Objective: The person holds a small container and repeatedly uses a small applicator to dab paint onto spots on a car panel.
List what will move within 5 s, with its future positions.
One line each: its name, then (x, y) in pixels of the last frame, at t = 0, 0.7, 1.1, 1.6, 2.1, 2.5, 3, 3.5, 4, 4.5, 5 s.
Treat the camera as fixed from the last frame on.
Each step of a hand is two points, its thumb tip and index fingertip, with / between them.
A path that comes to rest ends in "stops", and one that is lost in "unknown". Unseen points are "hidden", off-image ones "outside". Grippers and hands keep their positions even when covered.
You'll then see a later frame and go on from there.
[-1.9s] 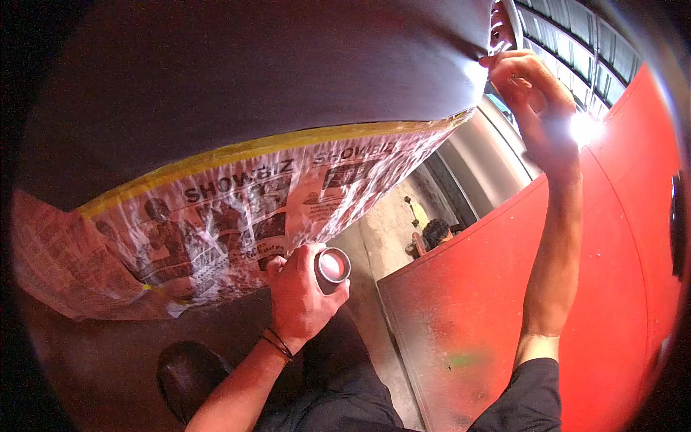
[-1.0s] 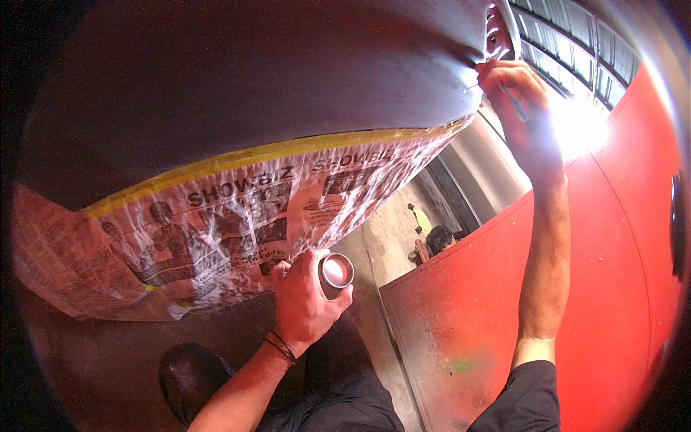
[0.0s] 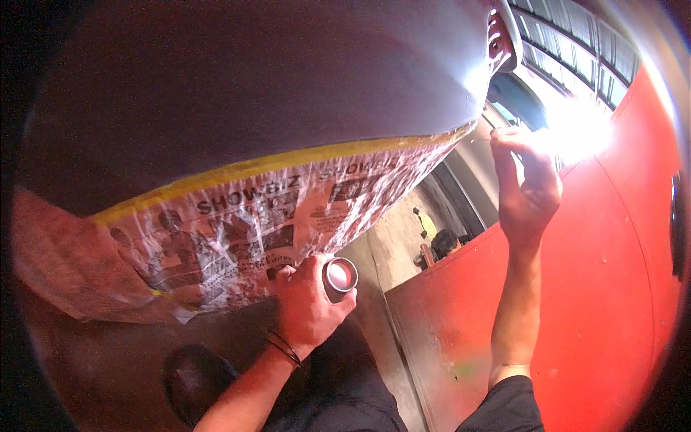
thin teal-handled paint applicator: (491, 138) (485, 43) (480, 50) (475, 51) (482, 55) (481, 39) stops
right hand: (497, 148)/(502, 139) (490, 45)/(491, 29) (483, 53)/(484, 35) (482, 53)/(483, 36) (488, 59)/(489, 40) (487, 42)/(490, 27) (483, 42)/(486, 25) (483, 44)/(487, 27) (486, 49)/(489, 33) (489, 45)/(491, 31) (486, 43)/(489, 29)

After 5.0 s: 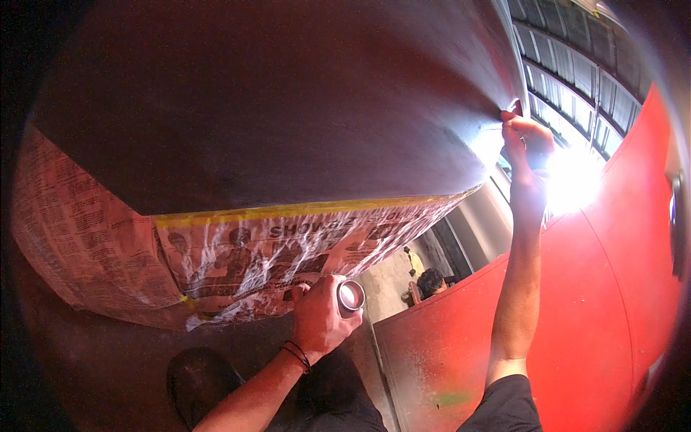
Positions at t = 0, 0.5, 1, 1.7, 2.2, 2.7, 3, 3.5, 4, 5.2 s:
small round paint can: (350, 297) (352, 298) (353, 305) (350, 304) (347, 300) (346, 297) (346, 298) (347, 299) (334, 309) (318, 346)
thin teal-handled paint applicator: (502, 129) (514, 136) (363, 296) (366, 297) (433, 228) (507, 134) (507, 144) (501, 135) (426, 263) (461, 160)
left hand: (358, 312)/(344, 280) (360, 314)/(346, 282) (358, 320)/(347, 287) (357, 318)/(344, 287) (357, 316)/(343, 284) (355, 312)/(341, 281) (355, 312)/(341, 281) (356, 314)/(342, 282) (342, 326)/(332, 293) (327, 359)/(320, 331)
right hand: (506, 131)/(511, 120) (517, 144)/(524, 134) (369, 300)/(370, 293) (372, 300)/(373, 294) (433, 259)/(439, 251) (513, 141)/(521, 134) (515, 149)/(521, 142) (509, 142)/(518, 134) (425, 270)/(437, 269) (474, 172)/(485, 174)

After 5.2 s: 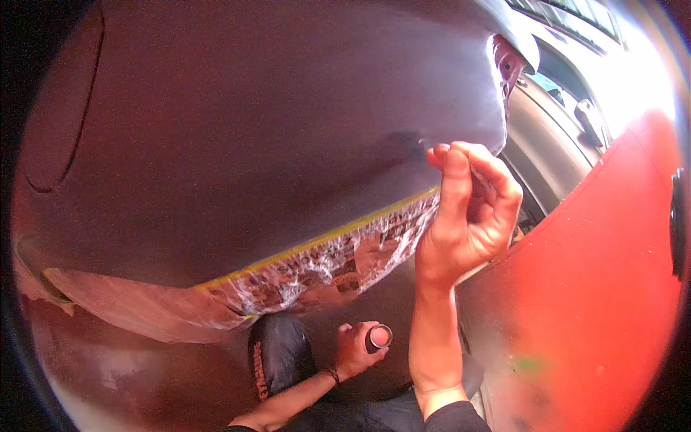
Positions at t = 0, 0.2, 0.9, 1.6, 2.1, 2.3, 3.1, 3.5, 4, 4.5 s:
small round paint can: (378, 338) (380, 345) (378, 342) (378, 341) (375, 340) (373, 336) hidden hidden hidden (363, 342)
thin teal-handled paint applicator: (434, 149) (446, 140) (446, 134) (435, 130) (453, 164) (393, 229) hidden hidden hidden hidden
left hand: (388, 350)/(378, 324) (388, 356)/(380, 331) (387, 352)/(377, 328) (387, 351)/(376, 328) (384, 351)/(374, 328) (381, 348)/(370, 325) (379, 346)/(370, 325) (383, 346)/(374, 324) (378, 348)/(369, 328) (374, 354)/(360, 330)
right hand: (457, 159)/(473, 156) (459, 154)/(478, 151) (462, 148)/(470, 141) (451, 141)/(467, 137) (465, 179)/(476, 178) (406, 243)/(419, 243) (209, 326)/(193, 326) (206, 333)/(188, 332) (200, 355)/(187, 357) (349, 291)/(359, 293)

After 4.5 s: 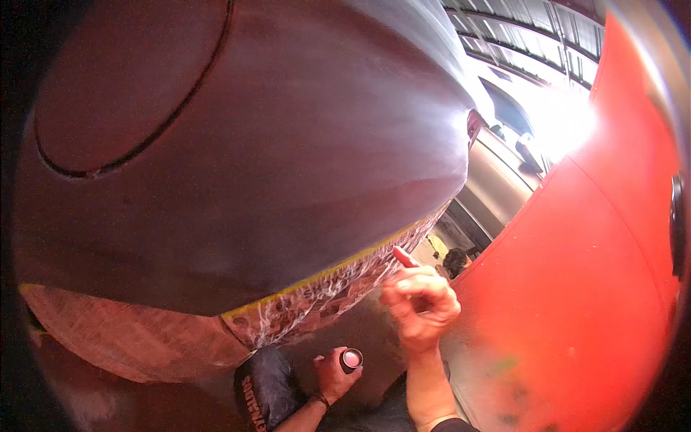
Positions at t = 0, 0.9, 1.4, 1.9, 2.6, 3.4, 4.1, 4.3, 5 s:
small round paint can: (350, 360) (337, 368) (338, 368) (338, 369) (336, 366) (336, 369) (336, 368) (336, 369) (366, 335)
thin teal-handled paint applicator: hidden (417, 285) (422, 289) (423, 288) (493, 205) (501, 132) (499, 131) (499, 131) (405, 331)
left hand: (361, 369)/(345, 349) (348, 376)/(331, 357) (349, 377)/(333, 357) (350, 376)/(334, 359) (347, 374)/(330, 356) (348, 377)/(333, 359) (347, 377)/(332, 359) (348, 377)/(332, 359) (373, 347)/(359, 321)
right hand: (385, 291)/(396, 289) (420, 285)/(423, 284) (426, 287)/(428, 287) (423, 288)/(425, 287) (496, 207)/(497, 204) (506, 134)/(498, 136) (503, 134)/(496, 135) (503, 134)/(496, 135) (406, 334)/(411, 328)

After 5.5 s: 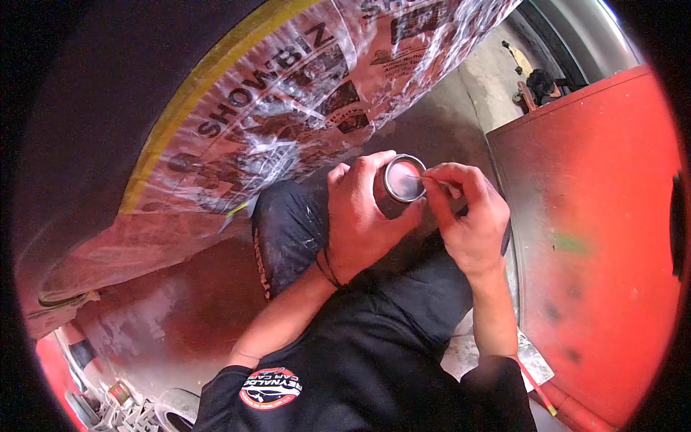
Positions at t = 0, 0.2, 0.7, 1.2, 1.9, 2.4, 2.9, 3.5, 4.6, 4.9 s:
small round paint can: (401, 183) (399, 181) (397, 181) (357, 203) (328, 214) stops
thin teal-handled paint applicator: (425, 177) (418, 181) (429, 171) (552, 32) hidden hidden hidden hidden hidden hidden
left hand: (417, 203)/(392, 154) (417, 201)/(390, 153) (412, 197)/(388, 156) (375, 219)/(347, 183) (348, 229)/(319, 199) (349, 229)/(320, 198) (350, 230)/(320, 200) (350, 228)/(320, 197) (345, 228)/(317, 196) (343, 230)/(315, 199)

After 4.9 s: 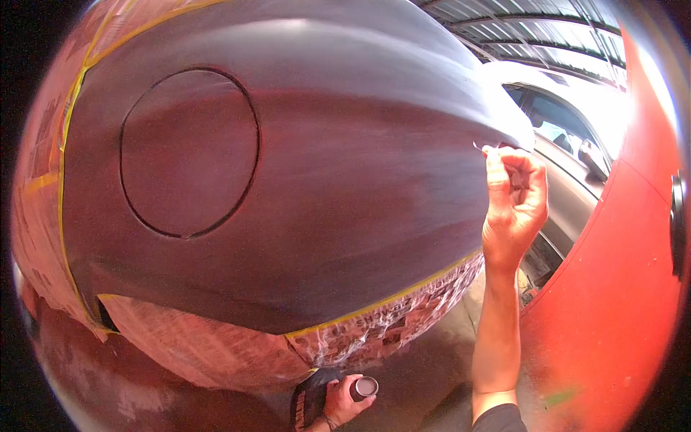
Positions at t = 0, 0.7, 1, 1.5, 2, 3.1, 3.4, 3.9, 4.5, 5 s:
small round paint can: (364, 388) (366, 388) (369, 386) (368, 387) (367, 387) (366, 387) (366, 387) (385, 386) stops
thin teal-handled paint applicator: (485, 150) (455, 93) (437, 82) (409, 67) (410, 69) (409, 69) (423, 106) (444, 170) (458, 239) hidden
left hand: (375, 398)/(360, 377) (376, 397)/(364, 376) (379, 395)/(366, 375) (379, 395)/(365, 376) (378, 395)/(364, 375) (378, 396)/(363, 376) (377, 397)/(363, 376) (394, 397)/(382, 376) stops
right hand: (494, 161)/(502, 158) (474, 96)/(474, 91) (439, 78)/(437, 65) (417, 70)/(421, 63) (426, 73)/(430, 64) (427, 69)/(426, 63) (480, 77)/(478, 71) (491, 331)/(494, 332) (464, 249)/(475, 240) (445, 389)/(449, 386)

